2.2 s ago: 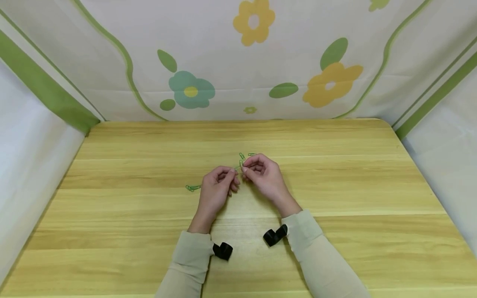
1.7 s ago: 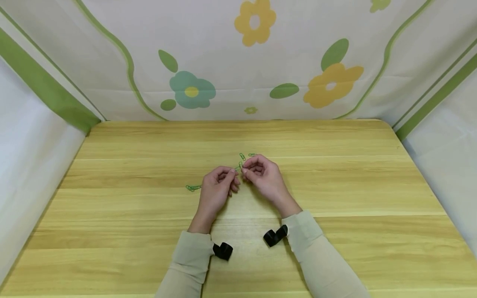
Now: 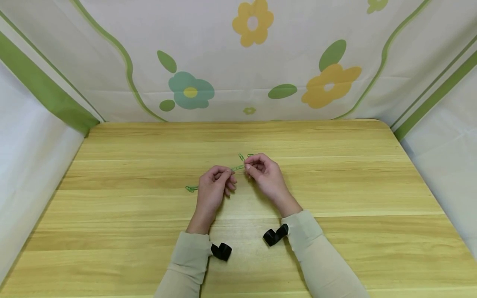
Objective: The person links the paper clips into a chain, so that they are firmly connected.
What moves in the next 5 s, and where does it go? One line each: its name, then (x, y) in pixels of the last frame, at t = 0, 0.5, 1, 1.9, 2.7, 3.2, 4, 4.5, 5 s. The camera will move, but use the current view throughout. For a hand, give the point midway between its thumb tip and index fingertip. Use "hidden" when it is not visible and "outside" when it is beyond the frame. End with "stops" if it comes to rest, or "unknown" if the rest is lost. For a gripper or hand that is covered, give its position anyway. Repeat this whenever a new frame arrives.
green paper clip chain: (194, 189) (197, 188) (224, 165) (191, 186) stops
green paper clip: (241, 156) (241, 156) (241, 156) (248, 162) (249, 166) (248, 168) (247, 169) stops
left hand: (232, 171) (235, 173) (224, 167) (232, 170) (240, 173) stops

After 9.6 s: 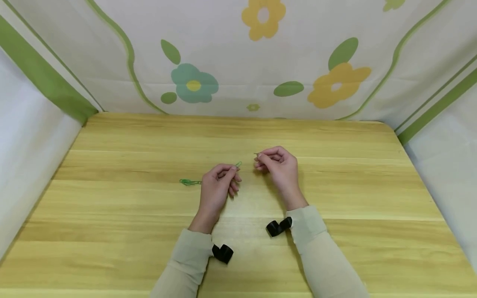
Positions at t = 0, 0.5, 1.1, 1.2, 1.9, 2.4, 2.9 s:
green paper clip: (256, 155) (248, 157) (243, 160) (241, 161) (240, 161) (243, 160) hidden
left hand: (237, 169) (237, 169) (237, 168) (237, 168) (236, 168) (234, 167) (249, 166)
right hand: (259, 155) (251, 157) (246, 162) (245, 163) (244, 163) (247, 159) (251, 162)

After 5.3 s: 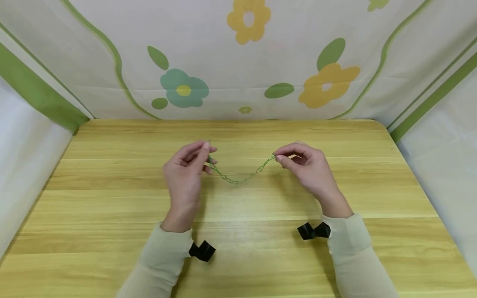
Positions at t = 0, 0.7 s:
green paper clip chain: (237, 182) (257, 189)
left hand: (207, 143) (257, 163)

